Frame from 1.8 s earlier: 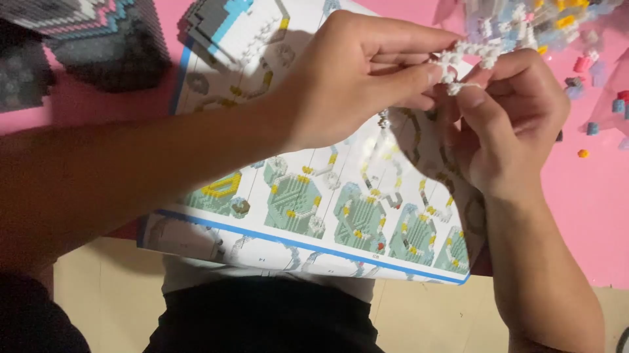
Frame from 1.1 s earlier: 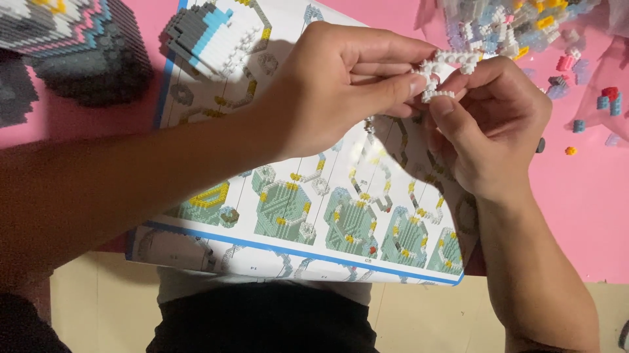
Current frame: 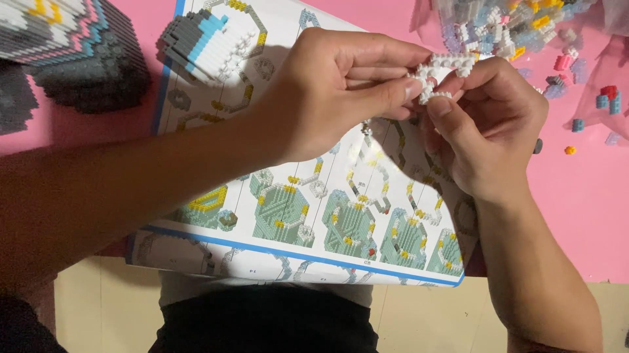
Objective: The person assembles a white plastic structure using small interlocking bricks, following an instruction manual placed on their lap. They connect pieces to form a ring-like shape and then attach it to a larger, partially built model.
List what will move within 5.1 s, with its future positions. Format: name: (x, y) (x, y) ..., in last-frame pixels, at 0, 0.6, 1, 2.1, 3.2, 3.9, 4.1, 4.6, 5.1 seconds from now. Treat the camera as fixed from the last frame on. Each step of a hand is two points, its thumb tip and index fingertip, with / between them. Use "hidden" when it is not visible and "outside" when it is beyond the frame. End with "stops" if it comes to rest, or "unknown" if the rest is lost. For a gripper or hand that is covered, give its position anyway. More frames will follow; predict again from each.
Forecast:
white ring-shaped brick assembly: (440, 72) (440, 72) (439, 74) (432, 59) (431, 62) (433, 69) (430, 74) (429, 90) (428, 97)
left hand: (416, 91)/(431, 58) (416, 91)/(428, 60) (415, 93)/(429, 63) (410, 81)/(414, 56) (414, 78)/(421, 53) (420, 93)/(423, 57) (419, 96)/(394, 93) (408, 91)/(408, 110) (409, 99)/(408, 118)
right hand: (435, 94)/(452, 104) (435, 95)/(455, 104) (432, 94)/(457, 100) (427, 82)/(439, 92) (425, 88)/(442, 99) (412, 106)/(454, 48) (415, 102)/(456, 53) (516, 81)/(484, 83) (494, 85)/(445, 104)

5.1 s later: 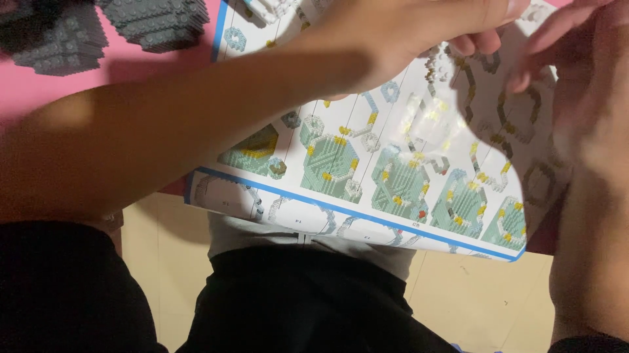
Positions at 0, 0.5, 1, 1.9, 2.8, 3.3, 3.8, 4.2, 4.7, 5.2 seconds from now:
white ring-shaped brick assembly: (535, 12) (530, 10) (536, 5) outside outside outside outside outside outside outside
short white brick strip: (432, 65) (432, 65) (432, 65) (432, 65) (544, 18) (557, 5) (551, 25) (564, 20) (545, 21) (558, 6)
left hand: (514, 6)/(494, 50) (516, 13)/(492, 72) (515, 23)/(526, 51) outside outside outside outside outside outside outside
right hand: (618, 8)/(536, 44) (516, 65)/(540, 22) (523, 38)/(527, 1) (436, 88)/(461, 9) (545, 27)/outside (534, 18)/outside (523, 51)/(623, 2) (532, 34)/outside (524, 42)/(543, 13) (539, 21)/outside

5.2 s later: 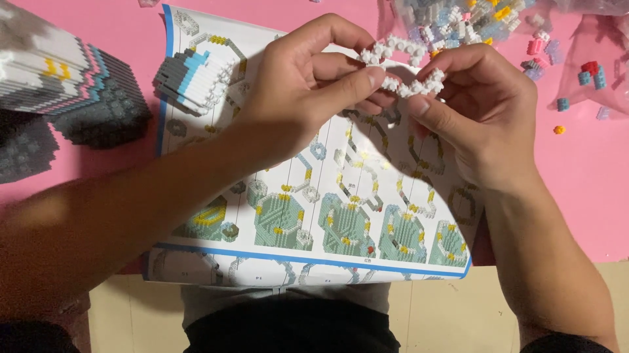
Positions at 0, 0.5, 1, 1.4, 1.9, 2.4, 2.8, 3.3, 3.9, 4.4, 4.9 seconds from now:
white ring-shaped brick assembly: (390, 56) (391, 61) (387, 45) (389, 57) (397, 68) (395, 71) stops
short white brick strip: (423, 85) (426, 82) (426, 109) (448, 159) (423, 102) (413, 99) (417, 98) stops
left hand: (380, 77)/(373, 59) (383, 83)/(374, 67) (379, 75)/(371, 53) (381, 85)/(378, 62) (383, 94)/(388, 60) (381, 88)/(384, 58) (382, 92)/(387, 66) (384, 93)/(383, 71) stops
right hand: (410, 99)/(429, 81) (416, 99)/(431, 76) (435, 106)/(435, 107) (495, 149)/(490, 168) (410, 116)/(421, 96) (404, 115)/(407, 109) (405, 111)/(415, 111) (405, 111)/(419, 110) (407, 110)/(417, 110) (407, 107)/(418, 111) (406, 103)/(416, 107)

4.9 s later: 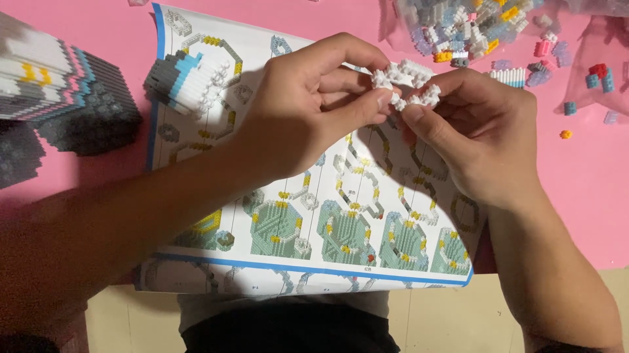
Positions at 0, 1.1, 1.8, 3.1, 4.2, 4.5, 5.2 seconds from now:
white ring-shaped brick assembly: (399, 77) (399, 51) (402, 73) (423, 96) (421, 91) stops
short white brick strip: (422, 98) (406, 92) (396, 112) (409, 118) (413, 116) (408, 118) (414, 111)
left hand: (388, 102)/(387, 76) (384, 84)/(384, 33) (389, 100)/(378, 99) (373, 123)/(370, 129) (384, 119)/(403, 113) (381, 117)/(400, 117) (383, 119)/(403, 135)
right hand: (408, 107)/(419, 112) (407, 112)/(412, 109) (424, 93)/(424, 98) (442, 102)/(438, 91) (443, 98)/(442, 90) (438, 107)/(437, 93) (422, 106)/(431, 101)

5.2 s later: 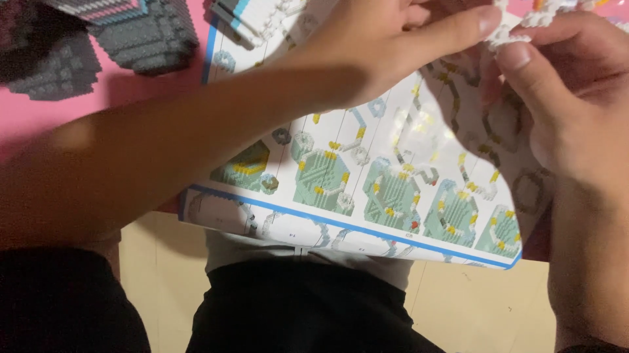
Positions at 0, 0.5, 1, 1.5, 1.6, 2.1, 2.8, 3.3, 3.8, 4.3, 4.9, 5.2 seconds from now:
white ring-shaped brick assembly: (521, 12) (516, 22) (516, 24) (517, 23) (516, 22) (525, 12) outside (527, 139) (511, 143) (510, 144) (525, 139) (556, 97)
short white brick strip: (509, 39) (514, 41) (511, 43) (511, 43) (510, 42) (515, 39) (504, 37) (553, 76) (537, 92) (532, 96) (539, 88) (516, 89)
left hand: (495, 19)/(505, 54) (478, 45)/(500, 42) (480, 39)/(498, 52) (481, 36)/(500, 51) (480, 34)/(505, 42) (485, 30)/(504, 31) (487, 24)/(471, 25) (526, 82)/(544, 76) (505, 89)/(507, 103) (494, 69)/(499, 98) (549, 54)/(568, 75) (517, 95)/(520, 70)
right hand: (507, 46)/(520, 41) (523, 46)/(527, 34) (521, 52)/(516, 35) (515, 45)/(517, 35) (515, 50)/(522, 41) (518, 51)/(532, 36) (490, 53)/(504, 45) (604, 62)/(571, 71) (568, 75)/(567, 81) (566, 76)/(562, 85) (526, 100)/(549, 65) (527, 103)/(512, 75)

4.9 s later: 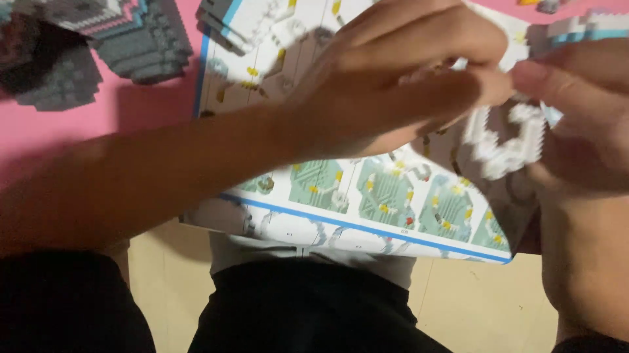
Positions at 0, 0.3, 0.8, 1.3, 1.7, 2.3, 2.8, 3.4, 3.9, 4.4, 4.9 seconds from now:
white ring-shaped brick assembly: (503, 139) (532, 98) (507, 56) (487, 36) (484, 34) (484, 1) outside (468, 45) (484, 40) (488, 37) (498, 3)
short white brick strip: (513, 90) (495, 91) (507, 84) (488, 60) (481, 59) (471, 47) (472, 45) (482, 50) (488, 52) (487, 53) (493, 44)
left hand: (518, 58)/(519, 82) (495, 97)/(489, 75) (481, 95)/(479, 71) (452, 64)/(444, 99) (454, 57)/(436, 105) (449, 28)/(432, 55) (446, 44)/(446, 50) (449, 50)/(427, 91) (443, 54)/(446, 88) (450, 52)/(433, 98) (467, 48)/(455, 46)
right hand: (507, 101)/(527, 67) (508, 103)/(495, 77) (485, 90)/(443, 68) (489, 65)/(478, 107) (483, 66)/(471, 52) (467, 58)/(477, 57) (470, 51)/(474, 58) (467, 61)/(435, 67) (479, 66)/(461, 64) (480, 59)/(471, 46) (485, 56)/(500, 39)

